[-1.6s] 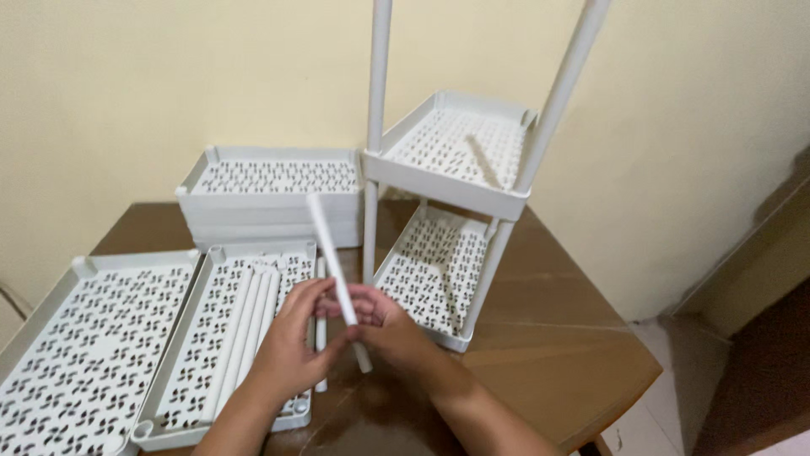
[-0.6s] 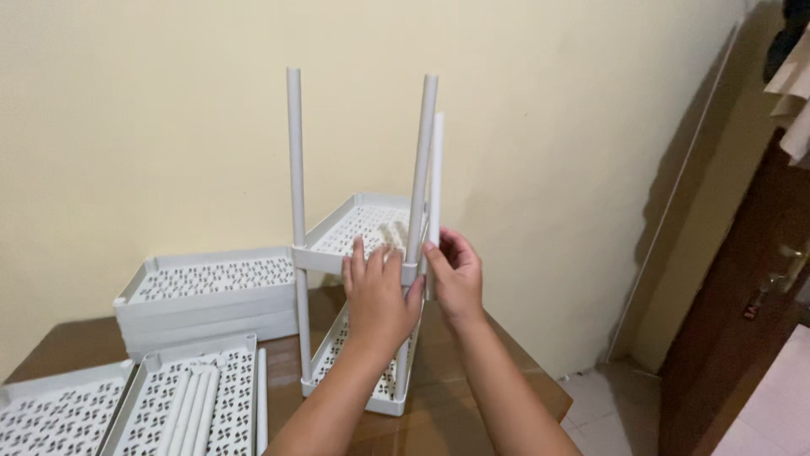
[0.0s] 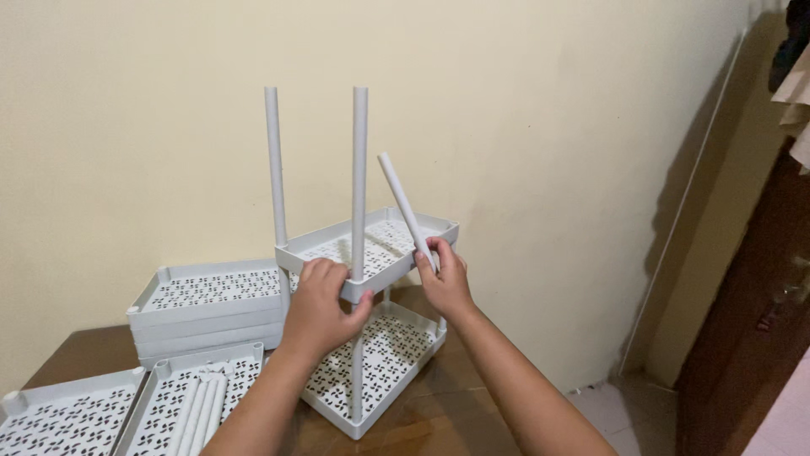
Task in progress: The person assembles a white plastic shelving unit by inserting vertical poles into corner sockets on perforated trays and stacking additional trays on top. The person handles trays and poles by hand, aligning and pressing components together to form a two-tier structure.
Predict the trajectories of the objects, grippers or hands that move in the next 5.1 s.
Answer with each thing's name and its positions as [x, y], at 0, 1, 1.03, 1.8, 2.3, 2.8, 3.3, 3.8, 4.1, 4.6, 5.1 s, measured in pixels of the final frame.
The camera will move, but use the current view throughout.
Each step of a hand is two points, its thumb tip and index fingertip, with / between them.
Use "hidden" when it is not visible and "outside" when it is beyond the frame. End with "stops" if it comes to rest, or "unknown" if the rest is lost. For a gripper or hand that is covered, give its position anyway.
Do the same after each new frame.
white plastic pole: [410, 218] [403, 227] [403, 223] [480, 181] [474, 182] [478, 181] [488, 185] stops
left hand: [368, 295]/[349, 282] [295, 280]/[275, 244] [293, 280]/[273, 243] [401, 281]/[388, 277] [432, 257]/[419, 259] [479, 160]/[466, 151] [499, 144]/[502, 162] [504, 134]/[503, 169] stops
right hand: [421, 255]/[425, 247] [423, 264]/[430, 256] [423, 266]/[429, 258] [479, 198]/[467, 207] [474, 201]/[465, 213] [481, 205]/[466, 212] [491, 213]/[475, 218] [494, 217]/[476, 223] stops

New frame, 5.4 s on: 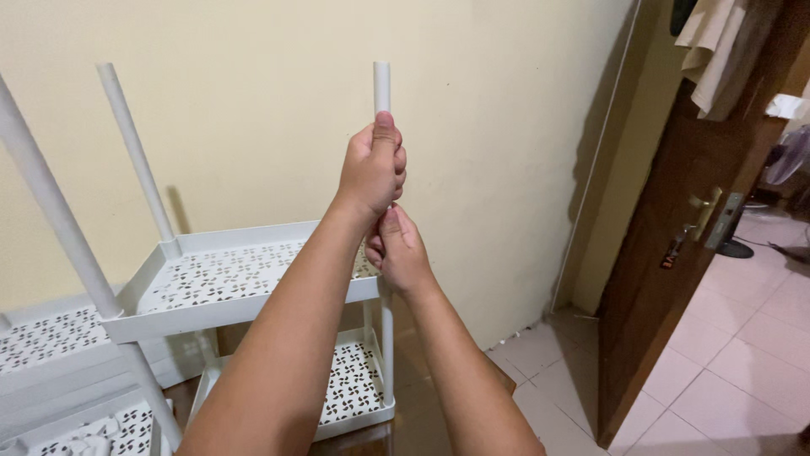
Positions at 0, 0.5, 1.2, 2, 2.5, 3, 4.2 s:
left hand: [383, 110]/[393, 148] [383, 102]/[393, 140] [392, 59]/[391, 112] [387, 61]/[385, 115] [390, 65]/[387, 116] [392, 67]/[389, 118] [397, 67]/[394, 120]

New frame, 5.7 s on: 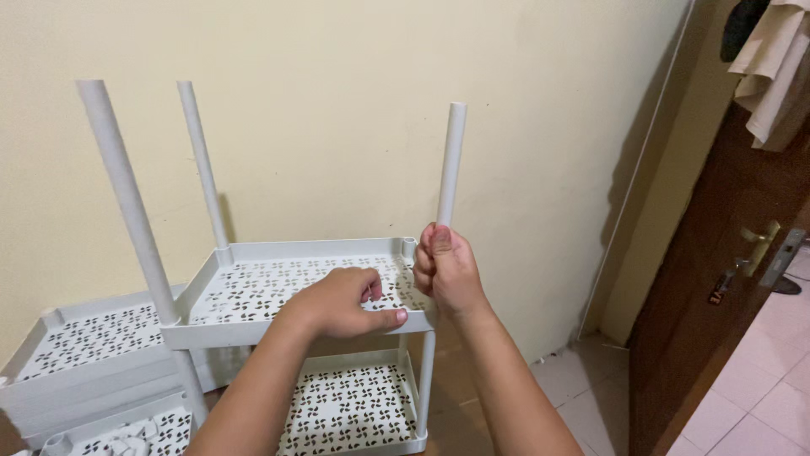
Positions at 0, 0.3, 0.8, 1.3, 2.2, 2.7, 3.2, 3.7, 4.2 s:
left hand: [404, 322]/[369, 305] [327, 247]/[311, 234] [151, 196]/[185, 208] [185, 201]/[206, 217] [117, 78]/[175, 129] [121, 81]/[179, 131] [129, 83]/[182, 133] [136, 106]/[183, 146] [152, 200]/[209, 232]
right hand: [443, 225]/[432, 253] [449, 223]/[433, 250] [453, 218]/[435, 241] [375, 242]/[397, 216] [181, 218]/[171, 239] [189, 214]/[179, 242] [192, 213]/[180, 244] [191, 226]/[181, 257] [170, 299]/[169, 277]

